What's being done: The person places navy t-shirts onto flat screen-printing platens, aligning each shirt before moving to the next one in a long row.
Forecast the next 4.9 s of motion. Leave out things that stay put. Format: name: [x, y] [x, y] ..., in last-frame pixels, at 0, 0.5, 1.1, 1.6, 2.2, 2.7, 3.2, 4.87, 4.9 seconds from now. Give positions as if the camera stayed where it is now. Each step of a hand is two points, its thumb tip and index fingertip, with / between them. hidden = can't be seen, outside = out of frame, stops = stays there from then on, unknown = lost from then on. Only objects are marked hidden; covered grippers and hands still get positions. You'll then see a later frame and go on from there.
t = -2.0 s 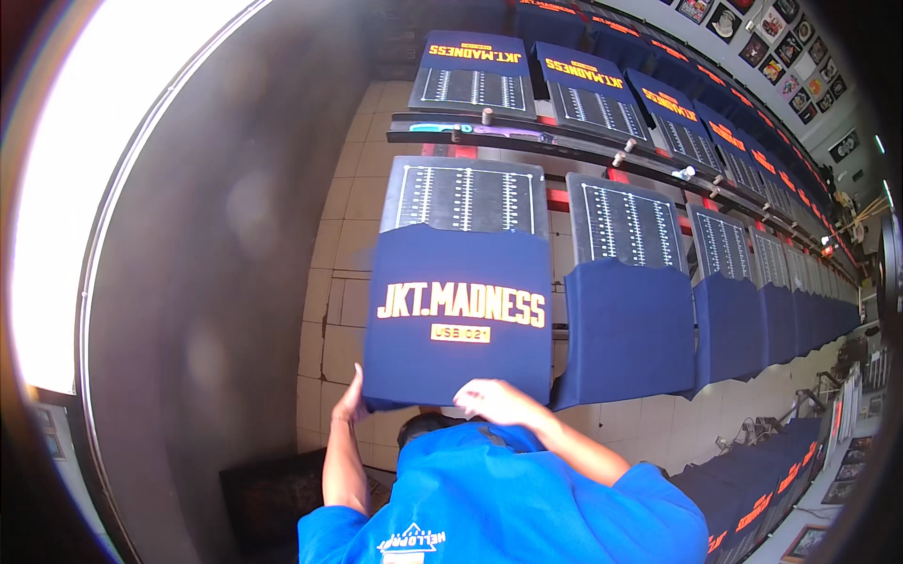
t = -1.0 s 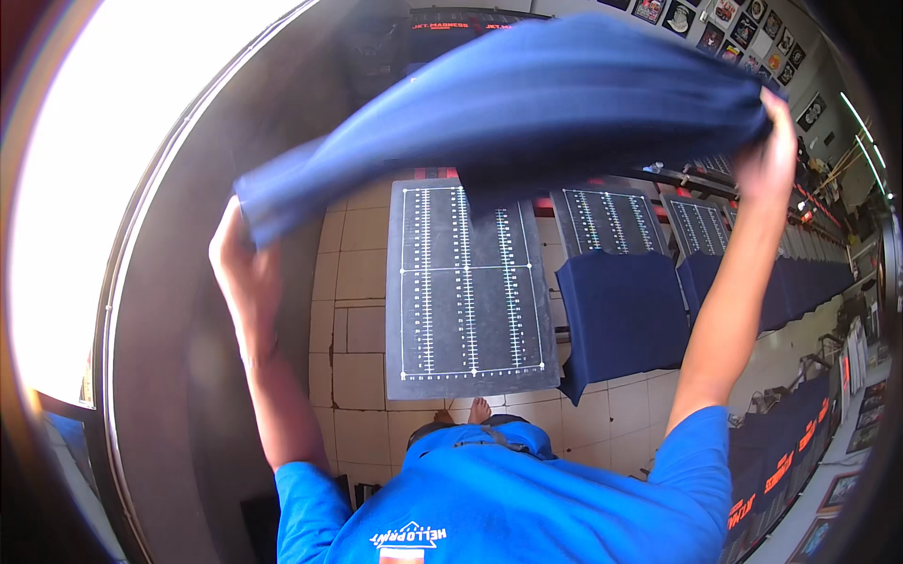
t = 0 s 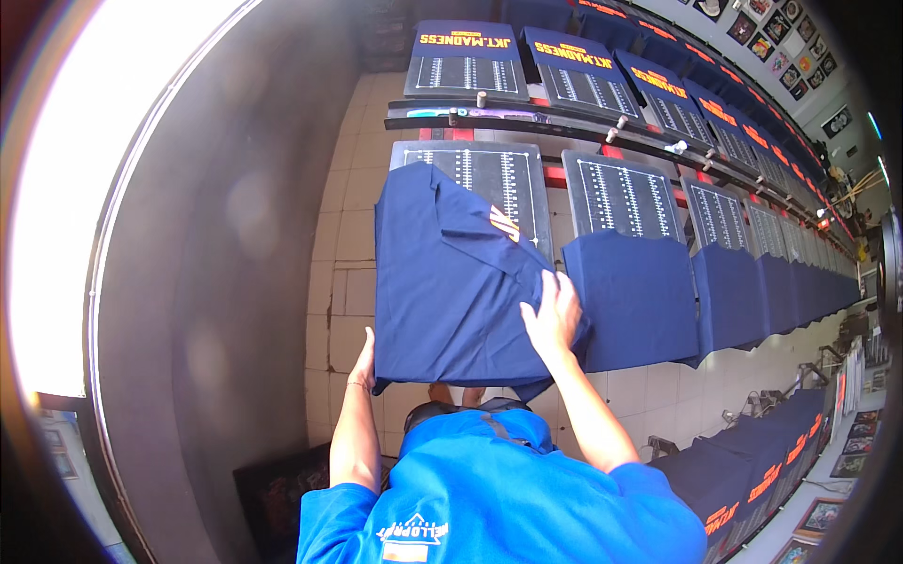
navy t-shirt with orange print: [459, 289] [460, 271] [460, 309] [464, 338] [462, 308] [466, 297] [468, 292] stops
left hand: [368, 328]/[391, 335] [353, 343]/[362, 349] [345, 384]/[353, 386] [357, 392]/[362, 393] [382, 258]/[376, 262] [392, 247]/[385, 247] [408, 234]/[397, 233] [414, 226]/[393, 225] [410, 226]/[388, 224]
right hand: [527, 306]/[548, 273] [569, 227]/[578, 226] [571, 384]/[564, 378] [568, 413]/[567, 410] [543, 267]/[561, 261] [549, 249]/[555, 250] [536, 238]/[547, 235] [530, 228]/[544, 225] [533, 228]/[548, 225]

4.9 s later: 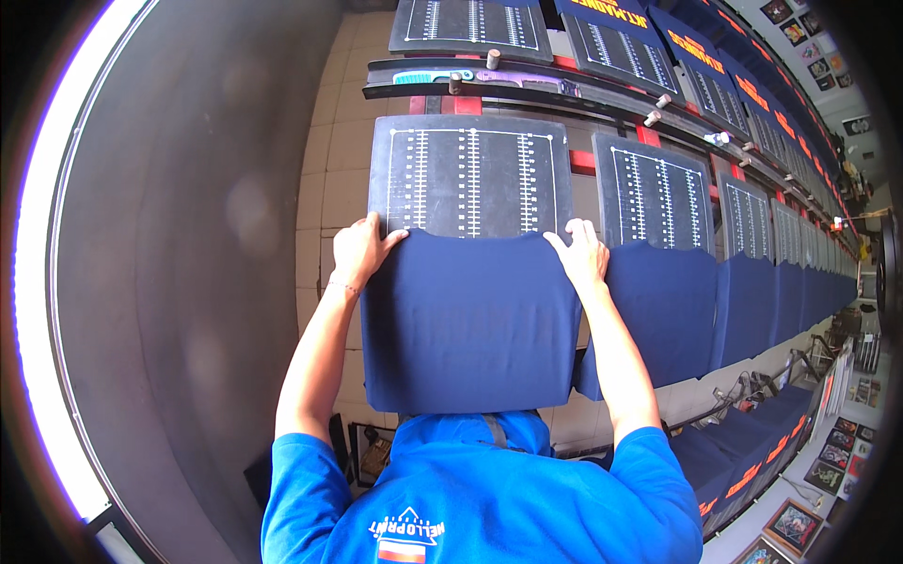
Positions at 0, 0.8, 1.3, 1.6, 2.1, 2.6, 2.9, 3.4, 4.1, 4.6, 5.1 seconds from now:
navy t-shirt with orange print: [470, 323] [469, 325] [463, 332] [516, 339] stops
navy t-shirt with orange print: hidden hidden hidden [591, 524] [591, 524] [591, 524] [591, 524] [608, 548] outside outside [591, 551]
left hand: [401, 232]/[373, 229] [346, 312]/[370, 315] [355, 356]/[369, 349] [335, 261]/[334, 261] [608, 463]/[608, 461] [550, 553]/[549, 547] outside [685, 559]/outside unknown
right hand: [552, 234]/[571, 231] [527, 267]/[564, 245] [516, 277]/[546, 248] [647, 373]/[663, 369] [541, 499]/[538, 496] [553, 500]/[558, 507] outside/[559, 560] [673, 561]/[666, 561] outside unknown

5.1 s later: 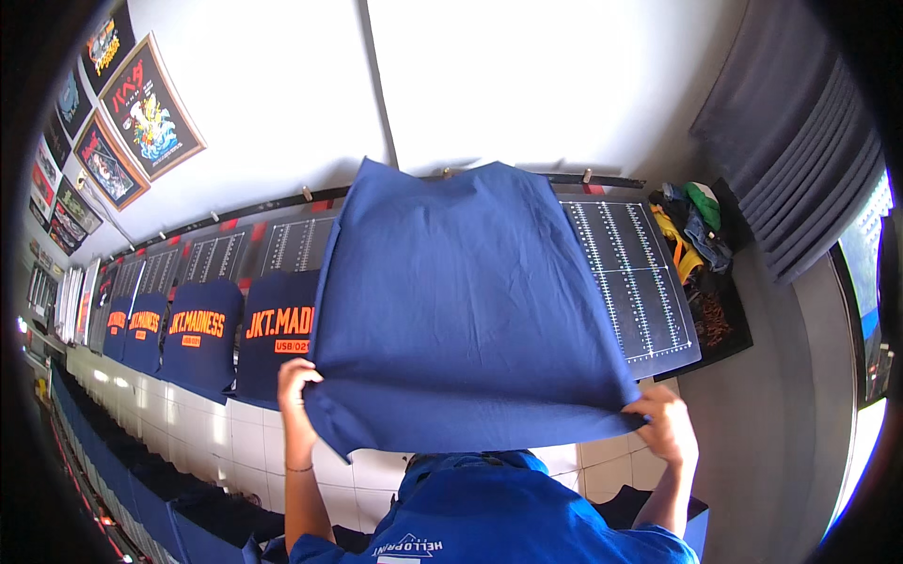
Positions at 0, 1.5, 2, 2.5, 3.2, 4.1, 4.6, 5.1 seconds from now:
navy t-shirt with orange print: [466, 310] [478, 373] [469, 370] [471, 330] [470, 336] [470, 334] [465, 326] [459, 335]
left hand: [320, 388]/[315, 381] [383, 390]/[405, 395] [384, 342]/[384, 345] [377, 276]/[373, 279] [386, 290]/[383, 293] [378, 379]/[394, 386] [377, 389]/[391, 391] [294, 459]/[304, 461]
right hand: [635, 428]/[630, 412] [578, 383]/[564, 384] [550, 338]/[559, 340] [562, 272]/[568, 274] [558, 284]/[566, 285] [556, 343]/[571, 339] [500, 318]/[522, 293] [514, 291]/[535, 270]

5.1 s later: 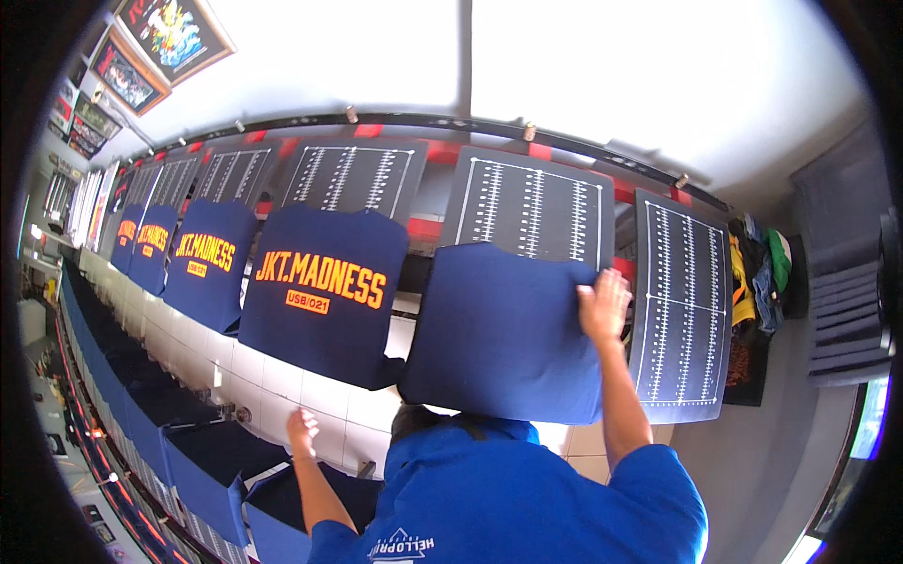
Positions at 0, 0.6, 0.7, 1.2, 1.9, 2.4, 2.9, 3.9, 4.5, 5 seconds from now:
navy t-shirt with orange print: [322, 293] [320, 289] [297, 295] [287, 268] [279, 274] [342, 269] [336, 322] [340, 307] [344, 317] [331, 307]
left hand: [297, 407]/[306, 410] [252, 313]/[277, 324] [233, 334]/[256, 345] [262, 319]/[268, 310] [190, 331]/[194, 320] [264, 296]/[285, 301] [254, 381]/[258, 383] [248, 339]/[255, 342] [265, 254]/[278, 262] [263, 230]/[260, 233]
right hand: [576, 289]/[603, 271] [259, 385]/[269, 380] [239, 392]/[253, 386] [226, 160]/[225, 164] [427, 310]/[431, 299] [422, 345]/[429, 343] [428, 437]/[438, 443] [408, 393]/[413, 397] [425, 292]/[435, 293] [418, 257]/[426, 259]

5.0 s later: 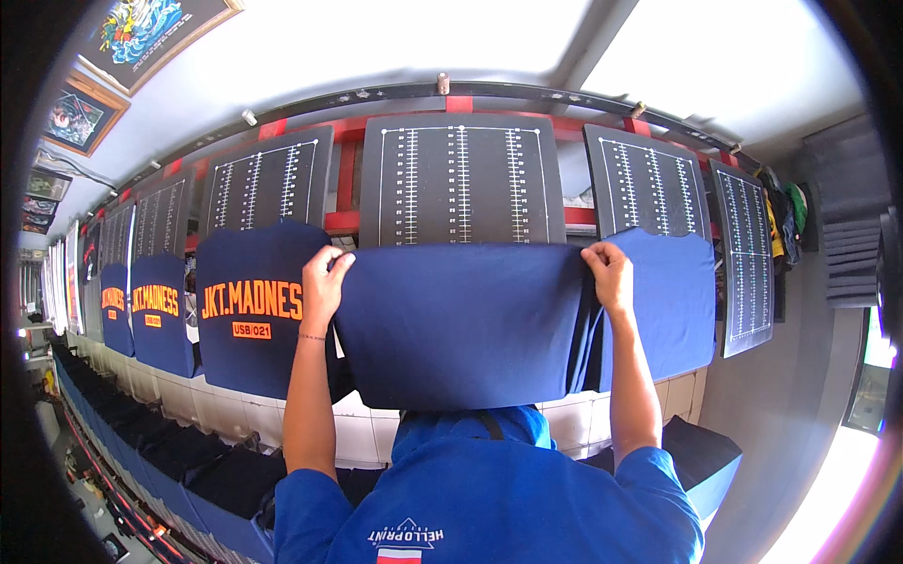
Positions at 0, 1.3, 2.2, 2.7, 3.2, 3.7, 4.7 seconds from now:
navy t-shirt with orange print: [463, 324] hidden [436, 340] [428, 339] [411, 465] [382, 542] [822, 187]
left hand: [352, 254]/[344, 258] [357, 368]/[351, 357] [429, 432]/[435, 433] [420, 427]/[422, 427] [406, 440]/[407, 425] [323, 562]/[321, 549] unknown
right hand: [585, 254]/[590, 254] [551, 315]/[561, 299] [442, 373]/[443, 364] [433, 354]/[438, 346] [423, 460]/[410, 459] [385, 537]/[307, 487] unknown

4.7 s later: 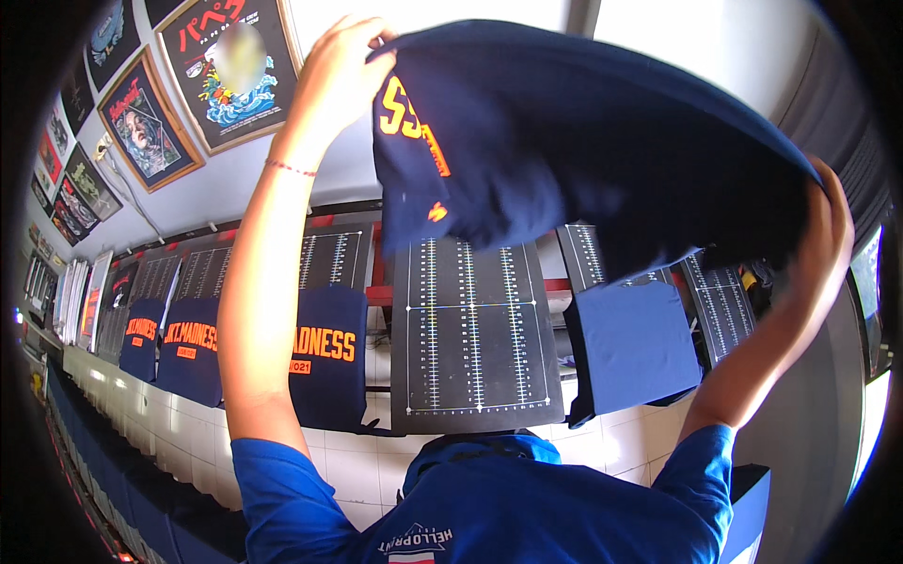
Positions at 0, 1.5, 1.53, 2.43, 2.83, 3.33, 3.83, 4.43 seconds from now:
navy t-shirt with orange print: [578, 148] [474, 365] [473, 365] [471, 382] [473, 381] [475, 366] stops
left hand: [385, 56]/[383, 40] [377, 422]/[381, 429] [371, 426]/[374, 434] [386, 367]/[371, 362] [438, 329]/[433, 315] [429, 313]/[421, 310] [426, 299]/[418, 298] [408, 301]/[389, 287]
right hand: [807, 198]/[801, 171] [595, 402]/[598, 405] [591, 411]/[594, 412] [551, 356]/[557, 351] [530, 337]/[537, 329] [527, 310]/[533, 309] [516, 293]/[522, 292] [533, 298]/[550, 286]

